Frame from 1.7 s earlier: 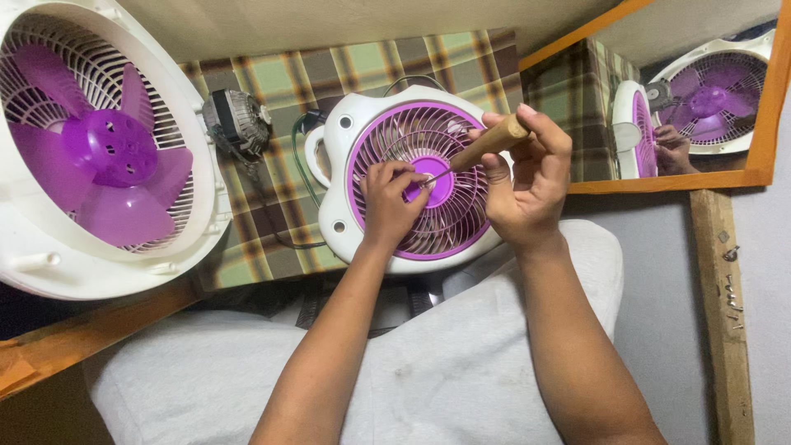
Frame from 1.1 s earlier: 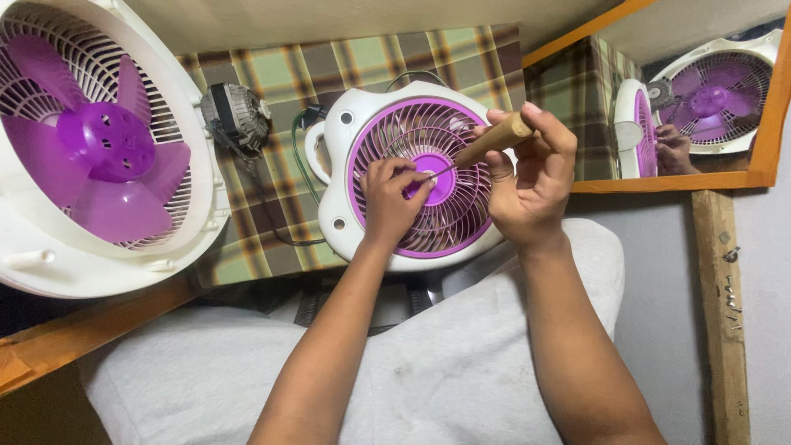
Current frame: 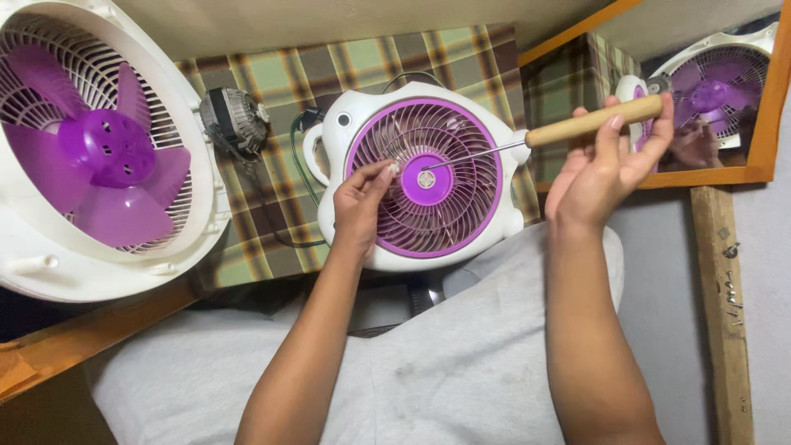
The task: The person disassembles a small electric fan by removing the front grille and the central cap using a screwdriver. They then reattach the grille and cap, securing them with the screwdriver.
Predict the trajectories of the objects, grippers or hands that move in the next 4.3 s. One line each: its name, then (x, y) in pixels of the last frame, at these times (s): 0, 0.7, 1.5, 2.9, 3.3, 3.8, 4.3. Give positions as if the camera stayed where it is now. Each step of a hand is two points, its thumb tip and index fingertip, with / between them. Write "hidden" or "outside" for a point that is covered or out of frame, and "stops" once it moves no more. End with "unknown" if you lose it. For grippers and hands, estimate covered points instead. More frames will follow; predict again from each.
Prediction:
wooden-handled screwdriver: (556, 131) (524, 189) (533, 196) (539, 194) (538, 195) (538, 191) (486, 225)
small white screw cap: (393, 168) (347, 217) (358, 217) (304, 218) stops
left hand: (388, 173)/(392, 163) (339, 220)/(350, 210) (359, 224)/(356, 206) (387, 221)/(377, 197) (433, 239)/(427, 195) (433, 238)/(426, 199) (392, 191)/(338, 163)
right hand: (617, 120)/(667, 100) (548, 134)/(540, 136) (534, 139)/(515, 143) (558, 134)/(543, 138) (567, 135)/(551, 138) (568, 134)/(553, 136) (486, 167)/(480, 172)

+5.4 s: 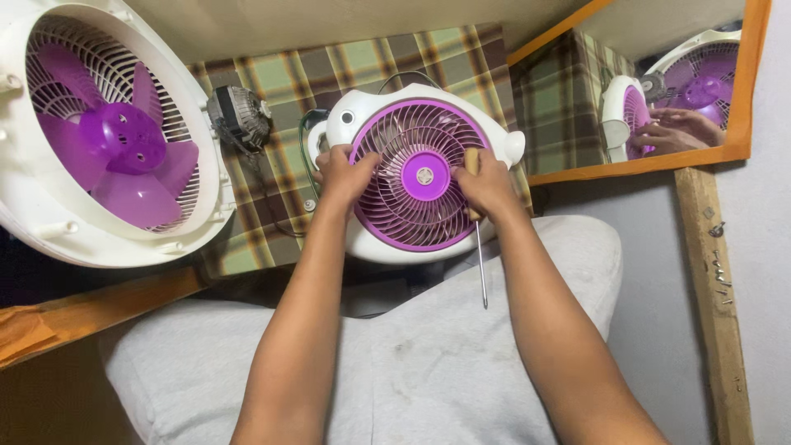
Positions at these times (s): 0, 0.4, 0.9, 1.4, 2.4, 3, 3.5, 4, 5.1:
wooden-handled screwdriver: (477, 222) (476, 216) (481, 210) (485, 208) (497, 206) (523, 200) (498, 189) (445, 266) (497, 203)
round purple fan grille: (423, 174) (420, 175) (417, 172) (417, 174) (414, 175) (417, 138) (296, 139) (289, 175) (229, 144)
white spoked plastic washer: (424, 176) (424, 176) (424, 176) (424, 176) (413, 176) (421, 128) (330, 133) (342, 180) (441, 215)
left hand: (377, 160)/(350, 152) (411, 192)/(371, 145) (411, 261)/(406, 172) (415, 222)/(407, 188) (406, 202)/(399, 187) (333, 172)/(334, 169) (272, 199)/(260, 158) (304, 251)/(298, 224) (254, 229)/(230, 199)
right hand: (454, 169)/(467, 161) (467, 158)/(486, 152) (481, 159)/(498, 156) (482, 154)/(489, 158) (487, 150)/(483, 151) (507, 124)/(497, 130) (504, 119)/(497, 122) (402, 203)/(379, 197) (499, 136)/(507, 125)

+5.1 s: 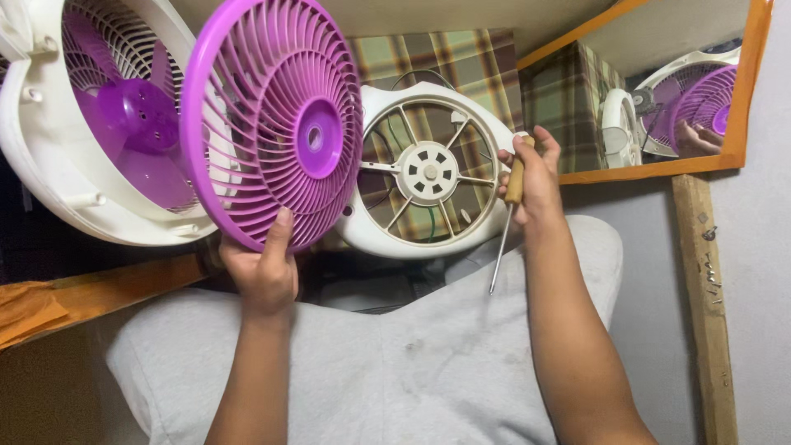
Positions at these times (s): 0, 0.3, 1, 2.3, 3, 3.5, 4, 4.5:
wooden-handled screwdriver: (512, 205) (514, 215) (544, 216) (554, 199) (550, 199) (550, 198) (549, 198) (542, 200)
round purple fan grille: (282, 127) (308, 135) (473, 63) (532, 54) (528, 54) (529, 58) (529, 57) (511, 52)
white spoked plastic washer: (454, 214) (474, 223) (474, 223) (474, 223) (474, 223) (474, 223) (444, 214) (409, 205)
small cream plastic bushing: hidden hidden hidden (381, 171) (383, 182) (385, 191) stops
left hand: (288, 215)/(265, 185) (277, 205)/(266, 173) (380, 110)/(409, 98) (368, 172)/(378, 174) (425, 195)/(420, 177) (453, 196)/(453, 183) (482, 234)/(477, 232) (416, 207)/(416, 198)
right hand: (519, 140)/(525, 131) (510, 142)/(501, 131) (565, 109)/(542, 110) (592, 103)/(573, 109) (590, 106)/(573, 108) (591, 104)/(575, 107) (591, 105)/(572, 107) (579, 107)/(559, 110)

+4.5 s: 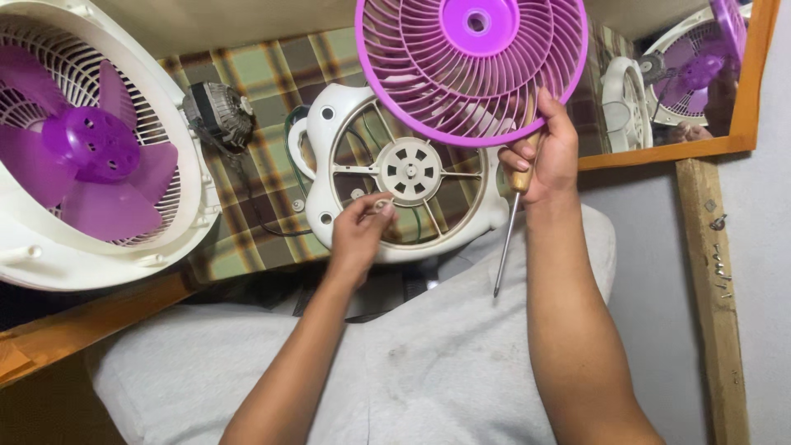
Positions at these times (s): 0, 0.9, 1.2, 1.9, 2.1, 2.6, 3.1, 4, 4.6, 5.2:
wooden-handled screwdriver: (518, 194) (518, 202) (517, 199) (536, 198) (533, 197) (530, 195) stops
round purple fan grille: (473, 36) (457, 69) (464, 64) (472, 55) stops
white spoked plastic washer: (382, 206) (269, 225) (268, 225) (260, 235) stops
small cream plastic bushing: (357, 194) (357, 194) (357, 194) (353, 192) (352, 192) (340, 197) (329, 201) (329, 218) (335, 217) (354, 210)
left hand: (389, 208)/(390, 198) (261, 222)/(259, 216) (264, 221)/(259, 217) (357, 197)/(355, 191) (347, 186)/(355, 186) (330, 200)/(333, 189) (317, 202)/(332, 183) (321, 218)/(333, 191) (344, 211)/(334, 216) (352, 207)/(364, 205)
right hand: (551, 92)/(530, 97) (531, 105)/(517, 113) (536, 103)/(520, 112) (548, 101)/(537, 109) (548, 95)/(542, 109) (544, 98)/(533, 107) stops

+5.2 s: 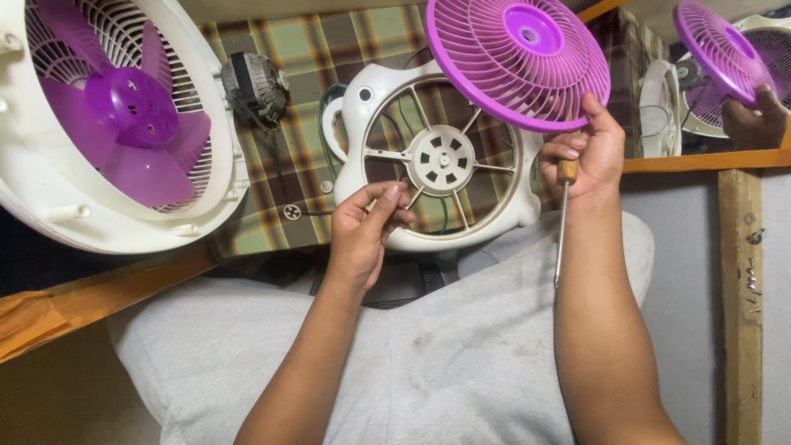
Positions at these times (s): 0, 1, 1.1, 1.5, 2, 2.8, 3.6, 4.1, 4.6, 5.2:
small cream plastic bushing: (395, 193) (415, 204) (418, 199) (440, 166) (447, 160) (446, 162) (447, 161) (437, 162) (447, 163) (449, 159)
left hand: (393, 190)/(404, 189) (422, 210)/(420, 188) (426, 210)/(420, 182) (442, 174)/(433, 143) (446, 171)/(436, 134) (445, 174)/(448, 156) (448, 170)/(448, 154) (443, 168)/(427, 161) (456, 166)/(439, 163) (462, 185)/(433, 157)

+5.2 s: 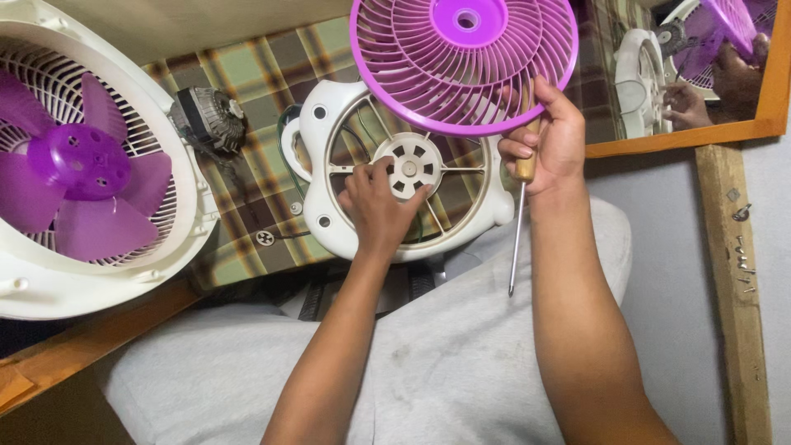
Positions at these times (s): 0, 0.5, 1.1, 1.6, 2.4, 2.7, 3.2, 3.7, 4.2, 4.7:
wooden-handled screwdriver: (523, 189) (520, 187) (522, 187) (522, 187) (520, 202) (514, 211) (505, 223) (505, 222) (502, 251) (489, 205)
round purple fan grille: (465, 36) (459, 40) (462, 44) (463, 41) (449, 63) (449, 62) (426, 75) (420, 88) (408, 161) (399, 162)
white spoked plastic washer: (265, 239) (265, 239) (265, 239) (265, 239) (267, 234) (267, 232) (268, 226) (269, 219) (270, 213) (270, 213)
left hand: (426, 190)/(393, 165) (314, 254)/(342, 215) outside outside (285, 237)/(264, 220) (278, 236)/(266, 220) (298, 222)/(285, 202) (297, 213)/(285, 199) (348, 187)/(336, 168) (344, 194)/(315, 170)
right hand: (546, 79)/(521, 87) (541, 81)/(523, 88) (540, 84)/(523, 92) (542, 84)/(528, 93) (532, 98)/(514, 105) (533, 106)/(512, 109) (517, 114)/(497, 120) (504, 125)/(487, 127) (480, 179)/(469, 181) (452, 190)/(483, 159)

